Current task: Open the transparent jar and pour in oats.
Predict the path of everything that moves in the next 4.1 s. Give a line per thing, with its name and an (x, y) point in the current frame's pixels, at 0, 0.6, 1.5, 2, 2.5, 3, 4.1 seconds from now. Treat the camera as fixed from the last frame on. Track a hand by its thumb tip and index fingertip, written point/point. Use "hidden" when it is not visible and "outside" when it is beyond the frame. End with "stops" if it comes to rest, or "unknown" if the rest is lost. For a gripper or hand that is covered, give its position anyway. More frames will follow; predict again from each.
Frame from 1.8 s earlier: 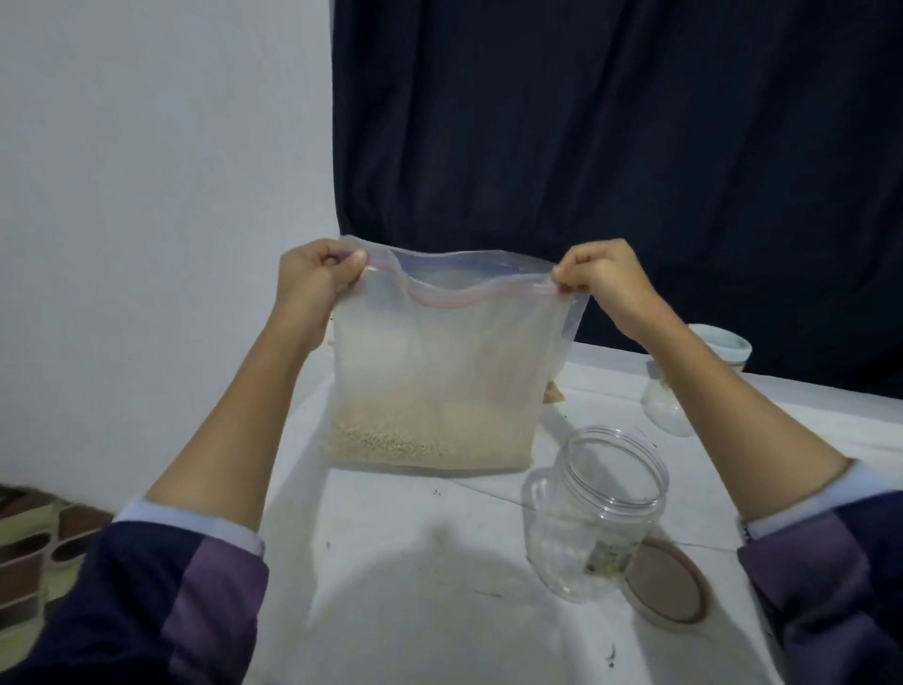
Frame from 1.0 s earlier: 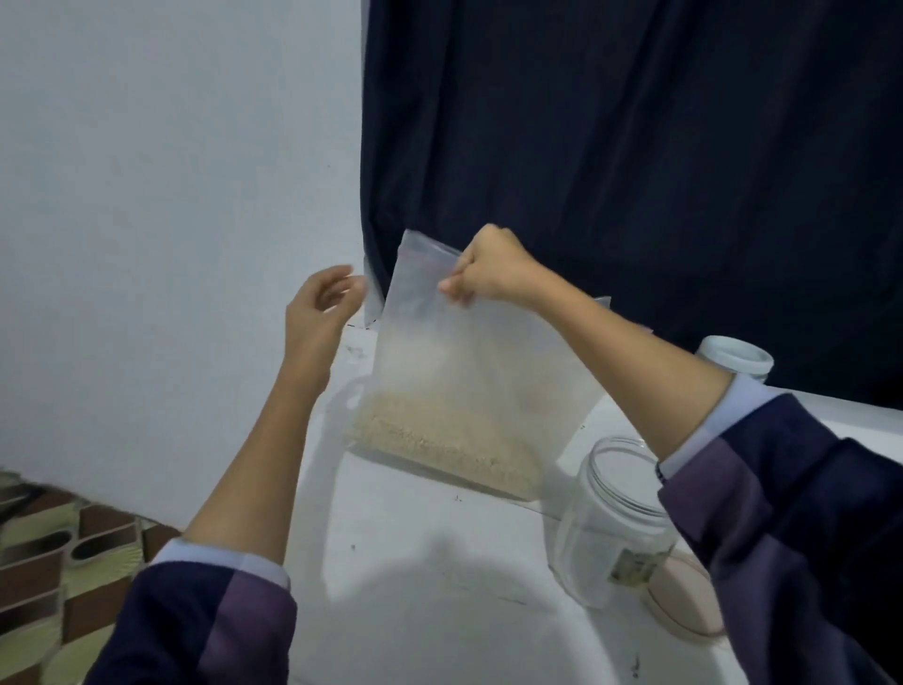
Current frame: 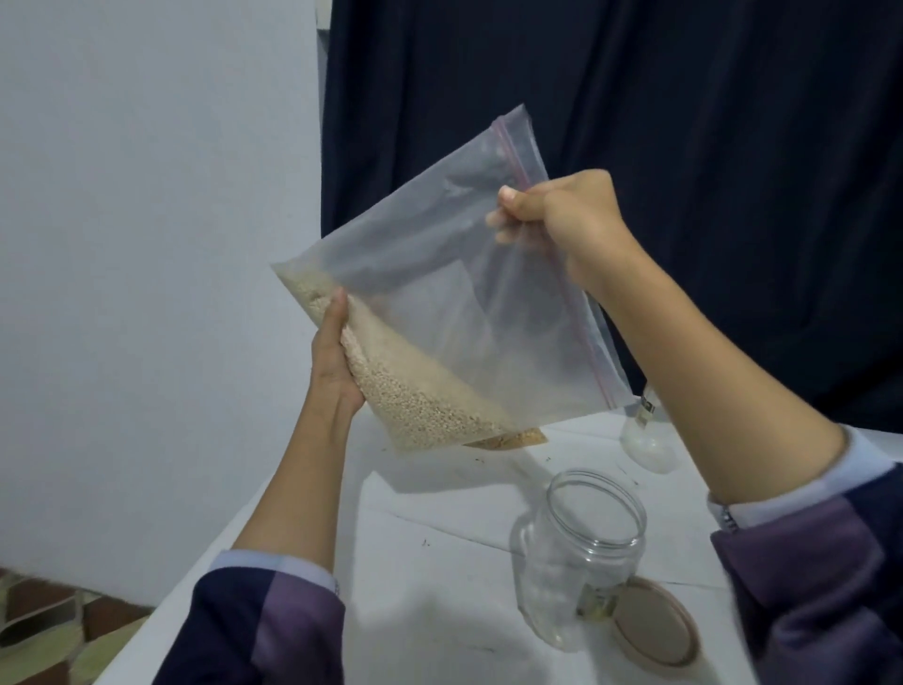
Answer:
clear zip bag of oats: (459, 297) (475, 301) (498, 323) (510, 337) (521, 341) (524, 344) (513, 340)
left hand: (349, 290)/(375, 292) (387, 269)/(384, 272) (387, 251)/(395, 259) (397, 239)/(419, 254) (402, 217)/(437, 252) (395, 198)/(425, 234) (365, 188)/(404, 230)
right hand: (501, 198)/(499, 215) (562, 208)/(556, 226) (592, 231)/(580, 247) (616, 256)/(603, 272) (638, 263)/(622, 288) (639, 265)/(616, 289) (623, 257)/(600, 282)

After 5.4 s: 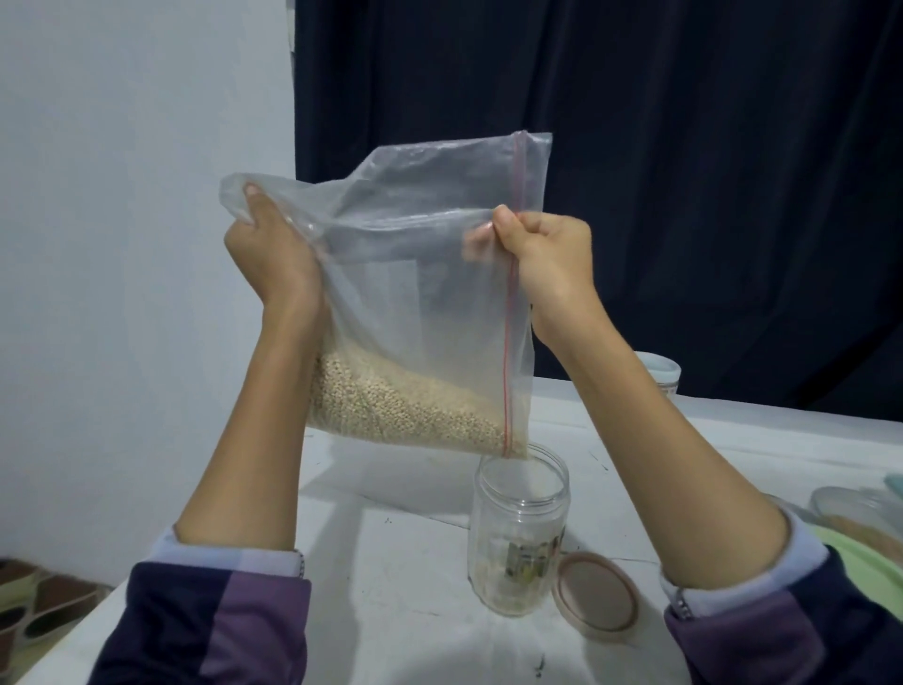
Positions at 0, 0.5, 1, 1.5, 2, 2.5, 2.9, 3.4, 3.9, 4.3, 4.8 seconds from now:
clear zip bag of oats: (406, 299) (402, 307) (399, 298) (411, 306) (417, 307) (415, 303) (412, 306) (395, 298) (396, 287) (382, 295) (388, 300)
left hand: (250, 189)/(287, 214) (253, 188)/(293, 212) (248, 184)/(286, 209) (253, 188)/(290, 215) (265, 187)/(291, 222) (275, 178)/(293, 214) (279, 173)/(293, 211) (260, 171)/(267, 204) (265, 174)/(280, 207) (262, 174)/(289, 214) (269, 180)/(285, 218)
right hand: (494, 212)/(469, 241) (492, 222)/(467, 249) (492, 221)/(469, 249) (500, 229)/(478, 254) (508, 237)/(486, 255) (510, 234)/(488, 255) (510, 239)/(489, 259) (508, 231)/(488, 252) (508, 221)/(489, 242) (503, 231)/(481, 248) (504, 229)/(481, 246)

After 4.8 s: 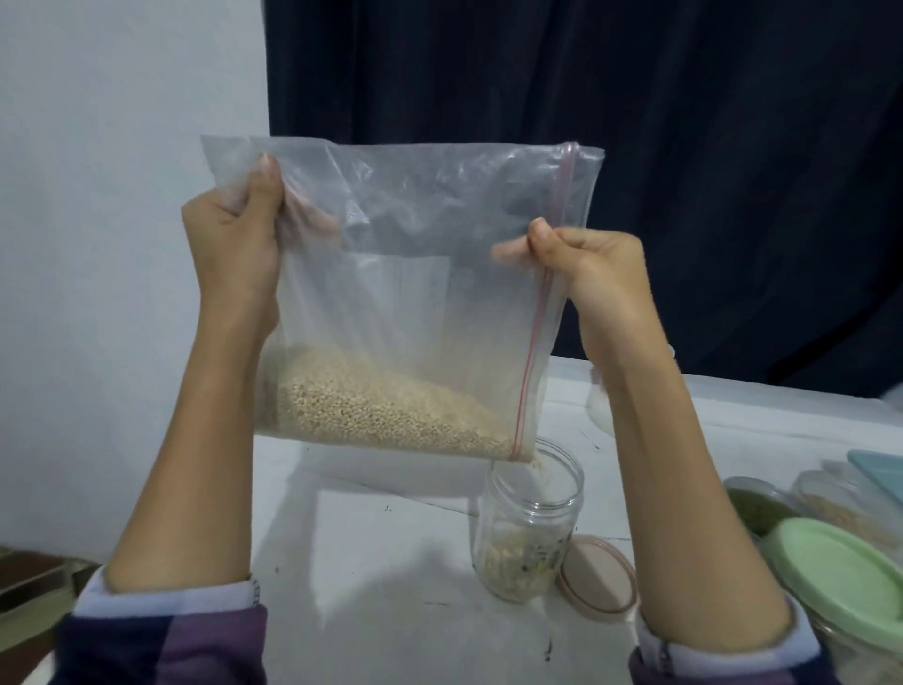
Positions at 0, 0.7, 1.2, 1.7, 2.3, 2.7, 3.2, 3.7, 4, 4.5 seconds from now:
clear zip bag of oats: (406, 299) (411, 299) (415, 290) (418, 300) (425, 293) (419, 292) (422, 300) stops
left hand: (262, 153)/(286, 201) (279, 143)/(305, 198) (286, 138)/(318, 198) (281, 135)/(300, 194) (297, 142)/(311, 214) (287, 136)/(310, 185) (286, 131)/(300, 192) (288, 140)/(303, 206) (290, 131)/(308, 208) (280, 120)/(315, 207)
right hand: (538, 222)/(511, 240) (544, 221)/(518, 237) (543, 220)/(518, 238) (546, 223)/(521, 242) (552, 222)/(526, 240) (547, 224)/(521, 241) (549, 224)/(521, 243) (557, 234)/(530, 252) stops

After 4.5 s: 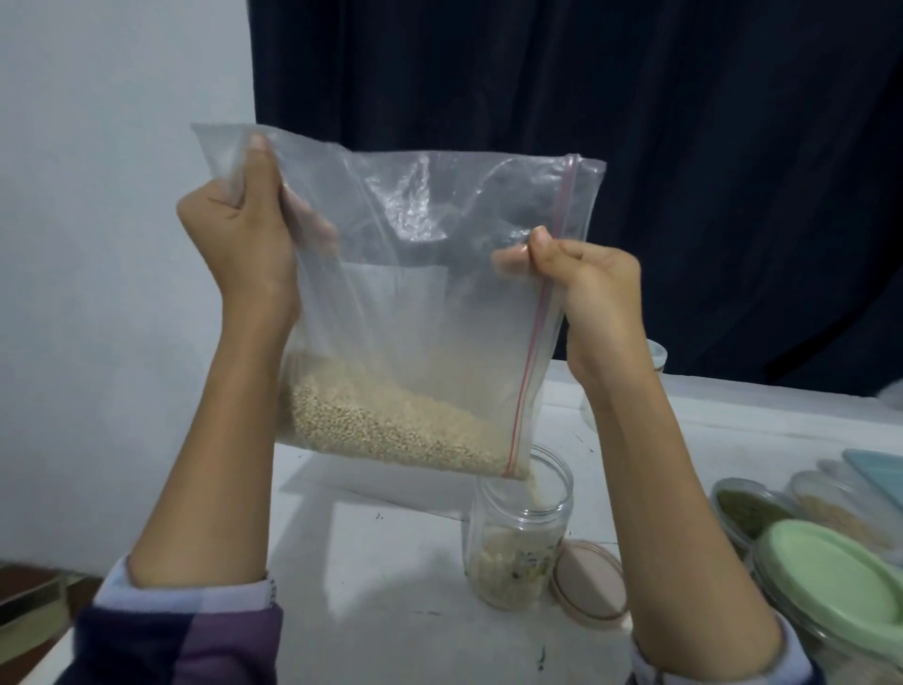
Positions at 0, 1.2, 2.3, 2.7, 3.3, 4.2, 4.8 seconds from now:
left hand: (255, 128)/(295, 214) (242, 141)/(249, 231) (247, 142)/(267, 241) (247, 130)/(252, 222) (262, 133)/(287, 239) (266, 126)/(270, 220) (278, 112)/(318, 225)

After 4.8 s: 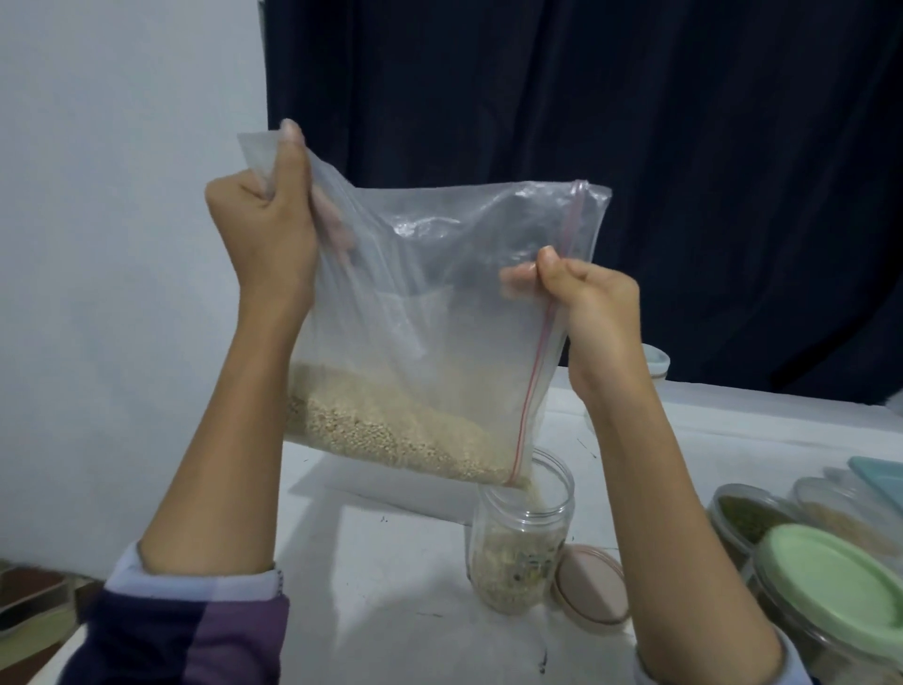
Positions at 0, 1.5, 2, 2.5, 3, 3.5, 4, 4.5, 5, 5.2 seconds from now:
left hand: (291, 128)/(327, 233) (309, 129)/(337, 238) (302, 125)/(329, 232) (299, 121)/(322, 224) (293, 130)/(321, 236) (308, 133)/(332, 237) (294, 120)/(317, 233) (275, 109)/(308, 221) (293, 126)/(327, 236) (276, 117)/(306, 232)

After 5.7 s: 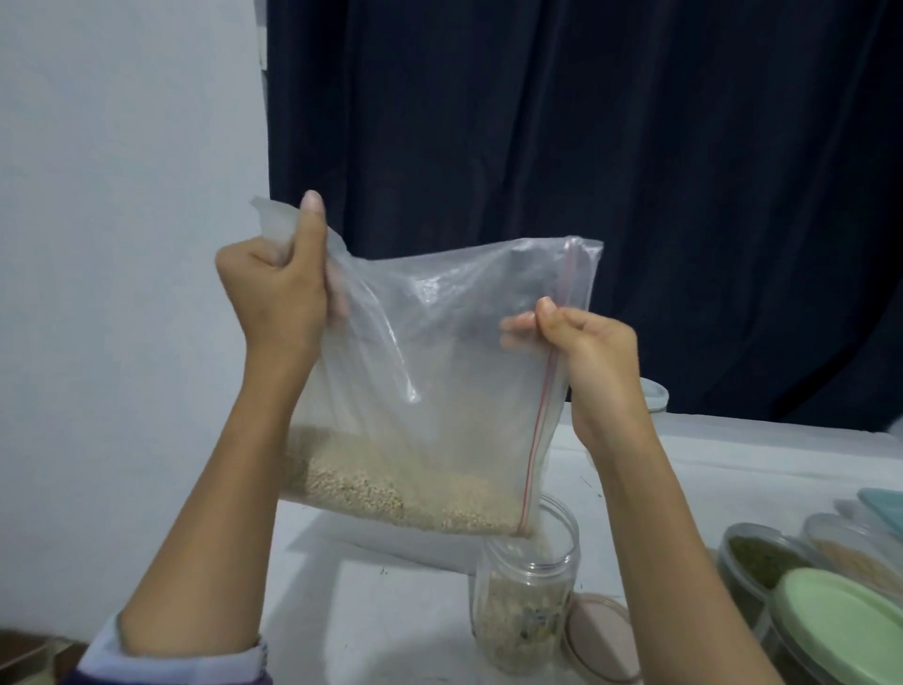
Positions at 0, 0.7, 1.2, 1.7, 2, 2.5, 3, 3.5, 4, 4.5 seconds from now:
clear zip bag of oats: (426, 386) (427, 388) (431, 381) (424, 378) (409, 371) (406, 385) (414, 379) (418, 383) (430, 384) (423, 387)
left hand: (298, 193)/(314, 295) (309, 193)/(337, 294) (308, 188)/(313, 286) (287, 193)/(328, 286) (254, 195)/(302, 283) (262, 209)/(315, 294) (264, 203)/(293, 293) (285, 190)/(292, 286) (279, 195)/(303, 295) (281, 193)/(291, 287)

